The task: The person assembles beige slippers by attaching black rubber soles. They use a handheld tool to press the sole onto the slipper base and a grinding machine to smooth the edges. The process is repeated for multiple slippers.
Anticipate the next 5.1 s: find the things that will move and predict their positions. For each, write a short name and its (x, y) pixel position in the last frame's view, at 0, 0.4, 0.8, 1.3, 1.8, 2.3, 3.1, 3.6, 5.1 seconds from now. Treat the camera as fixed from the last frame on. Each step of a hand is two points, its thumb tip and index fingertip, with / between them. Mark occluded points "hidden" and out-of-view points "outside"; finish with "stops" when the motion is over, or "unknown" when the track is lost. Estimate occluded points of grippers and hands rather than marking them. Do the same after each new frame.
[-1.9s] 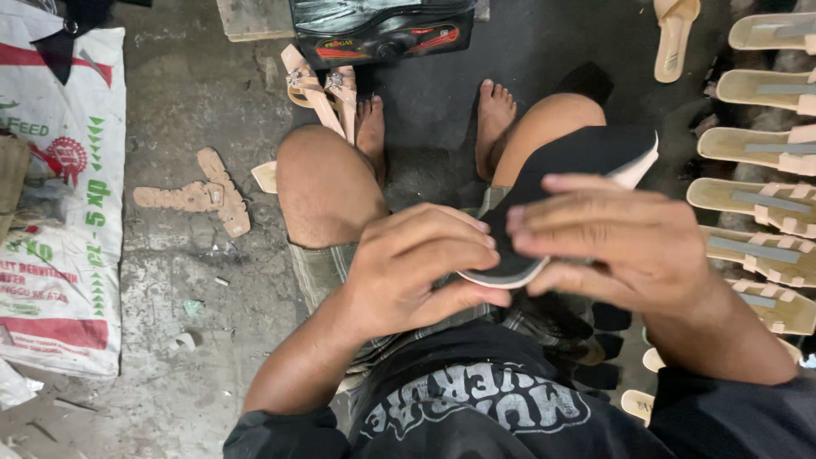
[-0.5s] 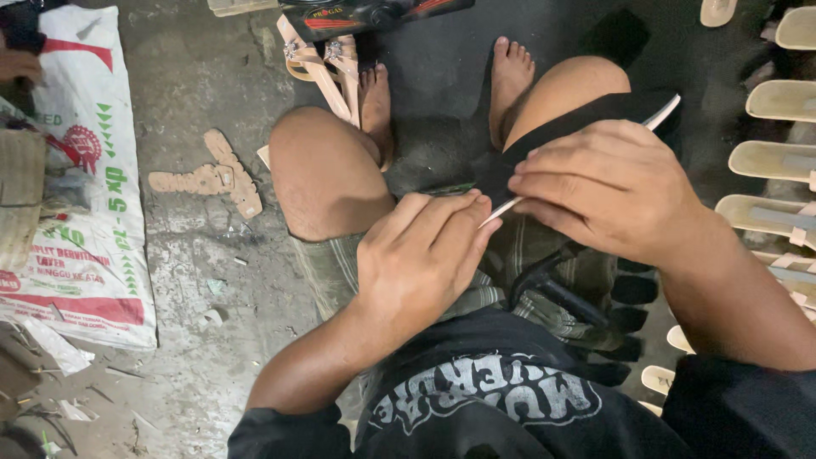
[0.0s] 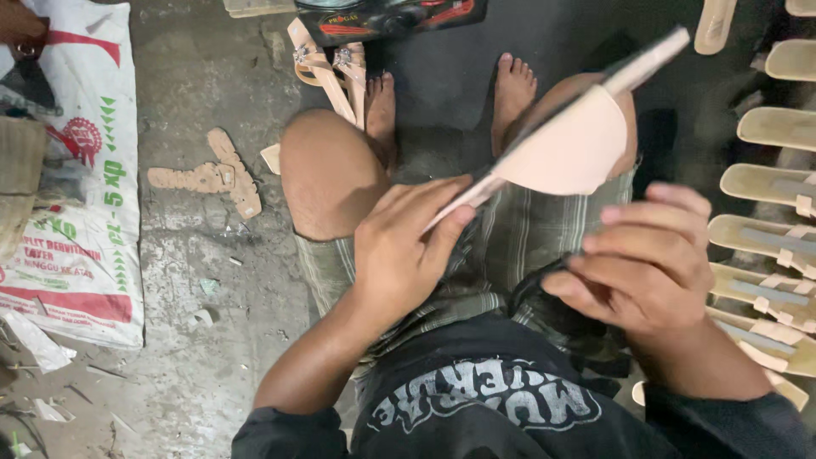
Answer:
beige buckle slipper with black sole: (555, 138) (483, 174) (491, 175) (554, 210) (527, 203) (509, 175) (414, 270) (428, 273) (428, 270)
black-handled hammer: (533, 287) (533, 287) (533, 287) (533, 287) (533, 287) (533, 287) (647, 288) (537, 315) (524, 252)
left hand: (469, 209)/(465, 183) (478, 199)/(478, 176) (496, 221)/(478, 170) (493, 209)/(501, 183) (477, 191)/(482, 171) (441, 158)/(420, 111) (433, 304)/(416, 194) (442, 311)/(425, 204) (447, 285)/(435, 201)
right hand: (537, 263)/(571, 245) (528, 207)/(521, 179) (541, 189)/(530, 180) (550, 186)/(573, 179) (590, 176)/(600, 180) (602, 195)/(601, 195) (596, 291)/(618, 271) (493, 333)/(491, 314) (486, 289)/(480, 275)

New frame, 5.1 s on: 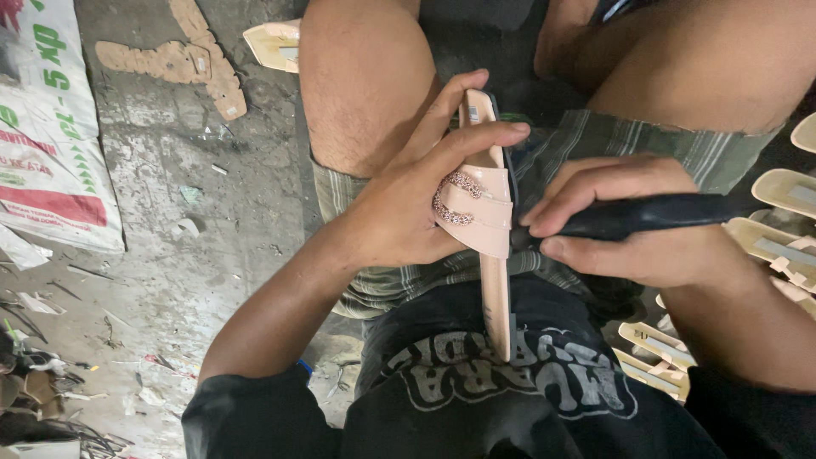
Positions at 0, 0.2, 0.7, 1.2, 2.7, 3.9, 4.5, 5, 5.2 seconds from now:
beige buckle slipper with black sole: (485, 223) (485, 222) (486, 220) (501, 179) (532, 220) (520, 239) (500, 249) (492, 237) (490, 237)
black-handled hammer: (618, 218) (622, 223) (607, 225) (642, 208) (708, 258) (632, 279) (616, 284) (600, 282) (592, 283)
left hand: (499, 240)/(513, 138) (495, 234)/(480, 83) (497, 233)/(482, 95) (515, 217)/(507, 78) (550, 234)/(565, 187) (523, 273)/(554, 212) (514, 297)/(544, 247) (510, 322)/(529, 218) (504, 304)/(531, 225)
right hand: (550, 252)/(547, 235) (547, 256)/(543, 237) (534, 237)/(540, 216) (564, 223)/(572, 205) (614, 261)/(624, 245) (565, 281)/(572, 271) (554, 294)/(562, 284) (546, 306)/(546, 295) (548, 308)/(548, 296)

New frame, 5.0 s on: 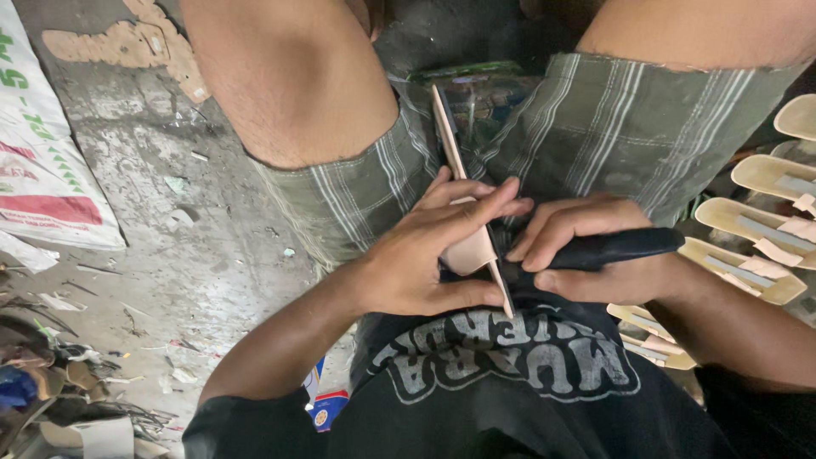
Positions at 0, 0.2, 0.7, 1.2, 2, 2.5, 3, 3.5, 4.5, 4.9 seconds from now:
beige buckle slipper with black sole: (469, 210) (468, 209) (488, 192) (477, 181) (484, 204) (518, 201) (615, 21) outside outside outside
black-handled hammer: (597, 250) (589, 251) (640, 257) (609, 290) (617, 230) (658, 232) (640, 218) (625, 206) stops
left hand: (496, 303)/(509, 185) (490, 283)/(512, 193) (517, 251)/(531, 187) (490, 261)/(425, 84) (482, 256)/(489, 177) (507, 257)/(519, 186) (756, 149)/outside (716, 89)/outside (734, 107)/(753, 76) (741, 84)/(779, 44)
right hand: (538, 280)/(537, 268) (542, 281)/(540, 269) (551, 287)/(562, 224) (546, 329)/(553, 272) (544, 260)/(548, 243) (567, 273)/(557, 252) (733, 180)/(713, 141) outside unknown

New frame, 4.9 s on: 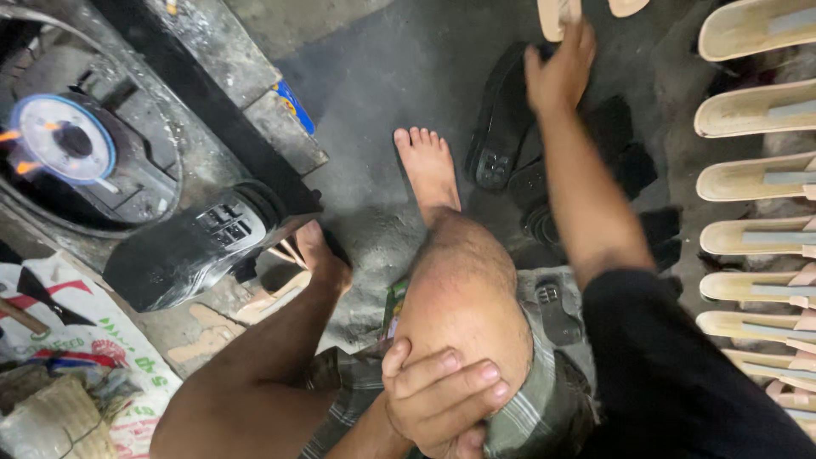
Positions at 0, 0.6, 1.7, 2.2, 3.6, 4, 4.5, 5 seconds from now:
black rubber sole: (191, 249) (191, 249) (140, 205) (4, 215) outside (16, 250) (564, 308) (574, 257)
black rubber sole: (502, 117) (482, 89) hidden (184, 204) stops
beige buckle slipper with metal shank: hidden hidden (163, 445) (163, 445) (163, 445) (163, 445) (163, 445) (212, 362)
left hand: (477, 432)/(501, 383) (463, 411)/(473, 377) (158, 253)/(104, 216) (36, 248)/outside (54, 259)/outside (87, 288)/(16, 287) (136, 341)/(143, 335) (243, 311)/(240, 307)
right hand: (520, 27)/outside (440, 180)/(461, 108) (176, 220)/(131, 170) (105, 228)/(32, 167) (159, 138)/outside (133, 217)/outside (558, 345)/(538, 304) (603, 264)/(604, 234)

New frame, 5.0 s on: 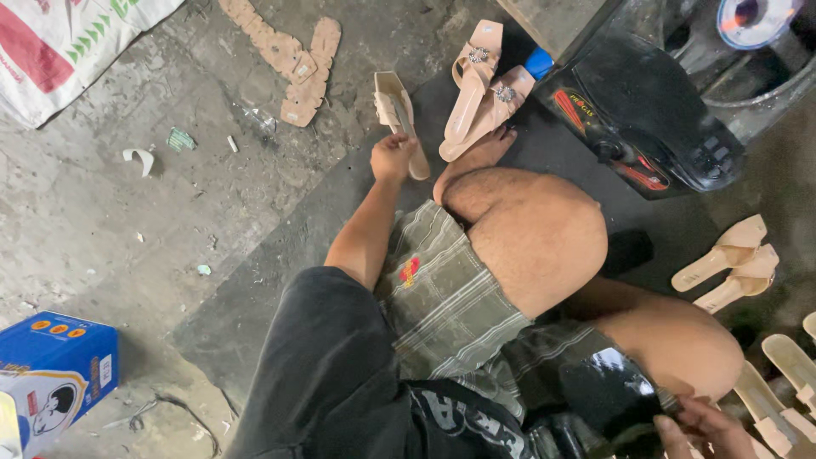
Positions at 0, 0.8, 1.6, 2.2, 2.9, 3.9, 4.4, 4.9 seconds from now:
black rubber sole: (615, 389) (607, 402) (607, 402) (607, 402) (587, 412) (556, 444) (557, 433) (572, 452)
beige buckle slipper with metal shank: (400, 124) outside outside outside (645, 431) outside outside (568, 432)
left hand: (421, 129)/(412, 119) (733, 278)/(807, 300) (651, 271)/(672, 239) (701, 254)/(746, 168) (629, 372)/(670, 309) (613, 407)/(637, 350) (632, 451)/(655, 383) (622, 443)/(652, 388)
right hand: (666, 414)/(687, 403) (815, 377)/outside outside (812, 134)/outside (627, 452)/(629, 446) outside/(616, 431) (596, 431)/(619, 405) (594, 432)/(617, 408)

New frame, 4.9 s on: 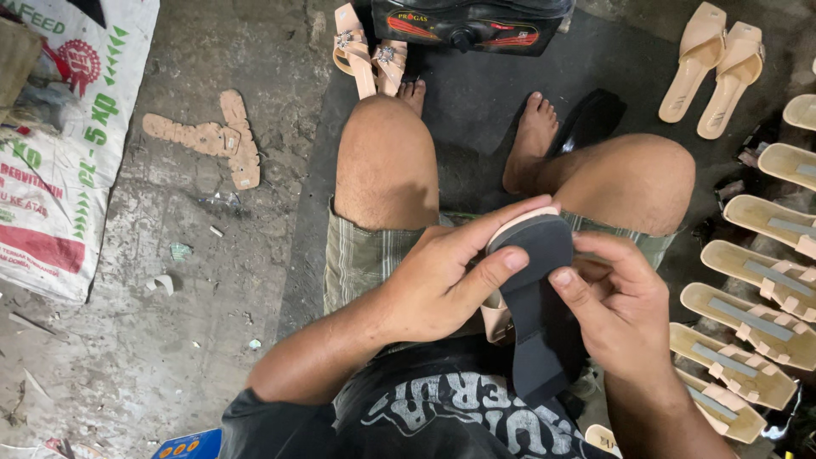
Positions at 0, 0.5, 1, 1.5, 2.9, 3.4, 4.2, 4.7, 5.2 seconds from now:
black rubber sole: (542, 303) (530, 312) (563, 245) (559, 268) (533, 266) (528, 264) (530, 224) (514, 223) (533, 228)
beige buckle slipper with metal shank: (500, 280) (496, 286) (547, 200) (540, 236) (533, 244) (526, 244) (525, 250) (510, 242) (529, 246)
left hand: (520, 255)/(539, 196) (531, 257)/(542, 214) (437, 235)/(423, 189) (523, 313)/(523, 280) (514, 235)/(527, 207) (517, 220)/(517, 200) (493, 214)/(477, 181) (567, 263)/(578, 237) (580, 264)/(596, 241)
right hand: (560, 276)/(569, 243) (545, 287)/(556, 253) (648, 264)/(662, 245) (592, 249)/(607, 224) (580, 254)/(608, 230) (574, 231)/(597, 220) (577, 258)/(599, 234) (565, 265)/(581, 251) (587, 276)/(605, 255)

